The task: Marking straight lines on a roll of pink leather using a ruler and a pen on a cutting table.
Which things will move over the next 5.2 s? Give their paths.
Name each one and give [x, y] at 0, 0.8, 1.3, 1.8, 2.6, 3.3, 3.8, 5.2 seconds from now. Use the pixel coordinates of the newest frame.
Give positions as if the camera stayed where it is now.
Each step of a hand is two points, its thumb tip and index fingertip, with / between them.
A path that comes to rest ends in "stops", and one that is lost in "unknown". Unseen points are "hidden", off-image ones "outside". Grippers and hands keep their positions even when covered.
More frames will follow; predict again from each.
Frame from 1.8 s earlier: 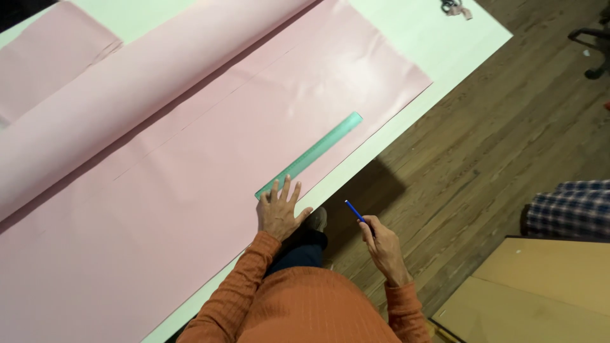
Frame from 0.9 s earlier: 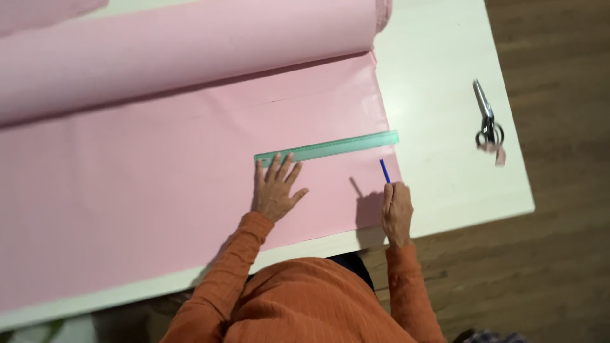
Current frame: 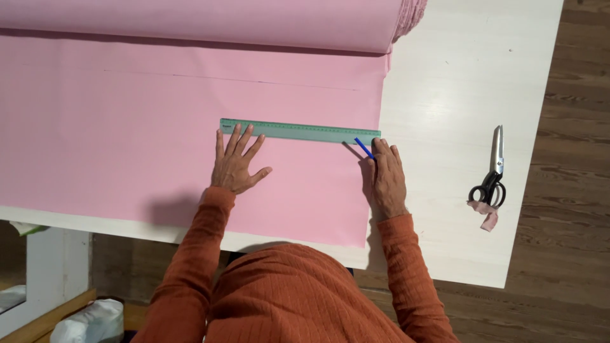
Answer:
green plastic ruler: [300, 131] [300, 130] [298, 125] [300, 126] [316, 134] [319, 125] stops
blue pen: [369, 153] [367, 153] [366, 147] [369, 149] [282, 114] [276, 111] [276, 110] [290, 88]
left hand: [271, 170]/[263, 137] [271, 167]/[264, 135] [271, 164]/[263, 131] [270, 163]/[262, 130] [284, 171]/[277, 144] [288, 167]/[286, 139] [290, 165]/[286, 138] [289, 165]/[282, 127]
right hand: [367, 159]/[370, 157] [364, 157]/[369, 155] [362, 153]/[368, 148] [367, 154]/[371, 147] [260, 118]/[268, 111] [259, 113]/[268, 110] [259, 112]/[268, 109] [272, 90]/[284, 87]

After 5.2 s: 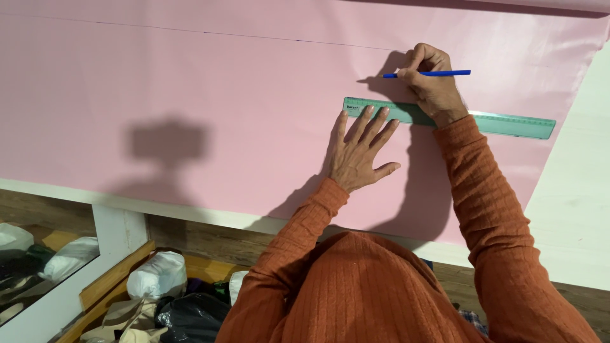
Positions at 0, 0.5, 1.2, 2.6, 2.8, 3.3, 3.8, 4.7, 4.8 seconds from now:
green plastic ruler: [448, 118] [451, 119] [450, 119] [448, 117] [448, 117] [449, 119] [414, 134] [321, 124] [322, 122]
blue pen: [426, 74] [427, 76] [425, 75] [387, 94] [387, 94] [426, 88] [490, 187] [412, 174] [413, 174]
left hand: [401, 166]/[396, 120] [399, 165]/[395, 120] [400, 164]/[395, 118] [398, 164]/[389, 127] [397, 165]/[389, 127] [395, 166]/[389, 125] [371, 177]/[365, 134] [291, 161]/[277, 123] [290, 160]/[277, 122]
right hand: [398, 75]/[417, 73] [398, 76]/[417, 74] [398, 76]/[417, 74] [363, 95]/[373, 92] [363, 95]/[373, 92] [398, 75]/[412, 81] [485, 161]/[492, 149] [399, 154]/[403, 134] [398, 155]/[405, 134]

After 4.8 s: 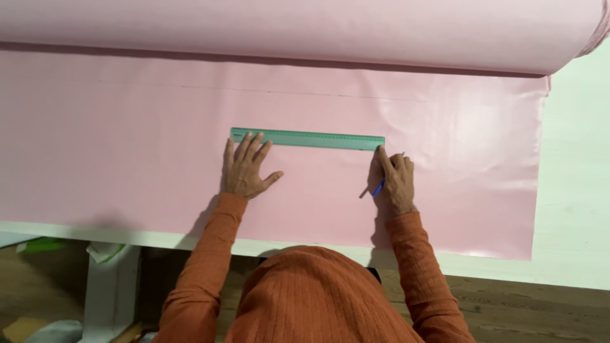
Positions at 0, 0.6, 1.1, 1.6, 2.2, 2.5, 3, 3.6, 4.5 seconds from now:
green plastic ruler: [308, 139] [310, 132] [312, 131] [314, 133] [368, 145] [383, 148] [385, 143] [343, 140] [313, 133]
blue pen: [387, 177] [390, 171] [392, 171] [394, 170] [320, 132] [335, 126] [335, 124] [395, 172] [397, 173]
left hand: [282, 175]/[270, 143] [283, 172]/[271, 136] [283, 172]/[272, 136] [283, 176]/[272, 138] [324, 192]/[315, 164] [341, 191]/[336, 163] [339, 188]/[338, 159] [310, 186]/[302, 144] [278, 178]/[271, 138]
right hand: [372, 162]/[376, 144] [377, 153]/[381, 138] [378, 153]/[383, 136] [378, 154]/[382, 138] [300, 135]/[308, 129] [316, 132]/[323, 127] [317, 129]/[323, 126] [382, 146]/[383, 139] [382, 153]/[386, 139]

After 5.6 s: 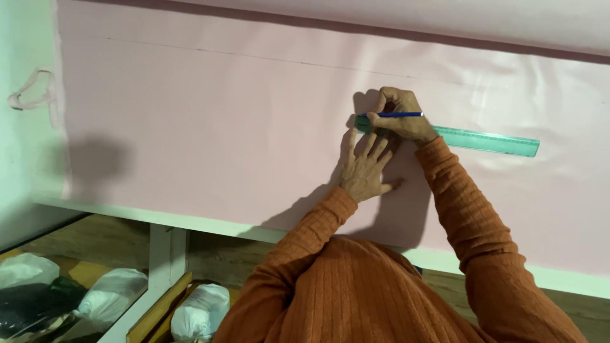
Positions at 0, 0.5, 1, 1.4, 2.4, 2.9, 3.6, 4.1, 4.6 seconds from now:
blue pen: [392, 115] [393, 114] [399, 108] [420, 134] [437, 152] [437, 150] [390, 113] stops
left hand: [392, 184]/[389, 150] [393, 183]/[390, 150] [394, 183]/[391, 149] [393, 181]/[385, 144] [394, 178]/[391, 135] [394, 178]/[390, 136] [389, 181]/[385, 146] stops
right hand: [366, 117]/[376, 113] [369, 113]/[379, 112] [372, 108]/[383, 106] [411, 104]/[406, 100] [407, 138]/[420, 119] [408, 138]/[419, 118] [363, 116]/[373, 112] stops

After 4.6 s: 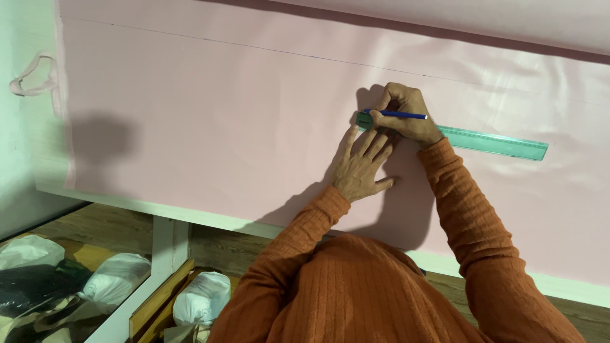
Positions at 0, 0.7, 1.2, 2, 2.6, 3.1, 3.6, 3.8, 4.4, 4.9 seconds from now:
green plastic ruler: [451, 136] [452, 138] [447, 145] [338, 143] stops
blue pen: [395, 113] [394, 114] [496, 140] [428, 194] stops
left hand: [392, 182]/[388, 147] [391, 183]/[388, 149] [398, 184]/[393, 145] [301, 178]/[291, 143] stops
right hand: [368, 113]/[380, 111] [368, 114]/[379, 111] [492, 107]/[492, 103] [424, 176]/[417, 159] [413, 175]/[411, 156] stops

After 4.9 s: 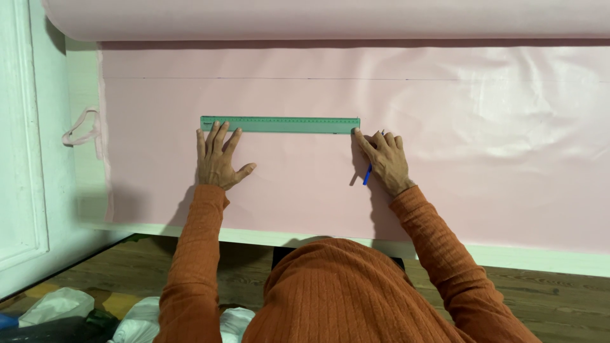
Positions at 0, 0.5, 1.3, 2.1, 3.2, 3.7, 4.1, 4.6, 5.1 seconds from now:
green plastic ruler: [280, 125] [303, 124] [376, 113] [372, 114] [366, 112] stops
blue pen: [373, 161] [397, 157] [317, 99] [316, 98] [328, 85] [328, 85] [341, 67] stops
left hand: [257, 163]/[242, 129] [274, 166]/[261, 129] [329, 163]/[329, 135] [334, 159]/[327, 136] [335, 154]/[325, 128] [337, 154]/[327, 126] [337, 153]/[326, 119] stops
right hand: [360, 144]/[356, 128] [382, 143]/[379, 133] [298, 106]/[304, 101] [296, 106]/[302, 100] [306, 90]/[312, 86] [304, 89]/[311, 86] [321, 65]/[331, 67] stops

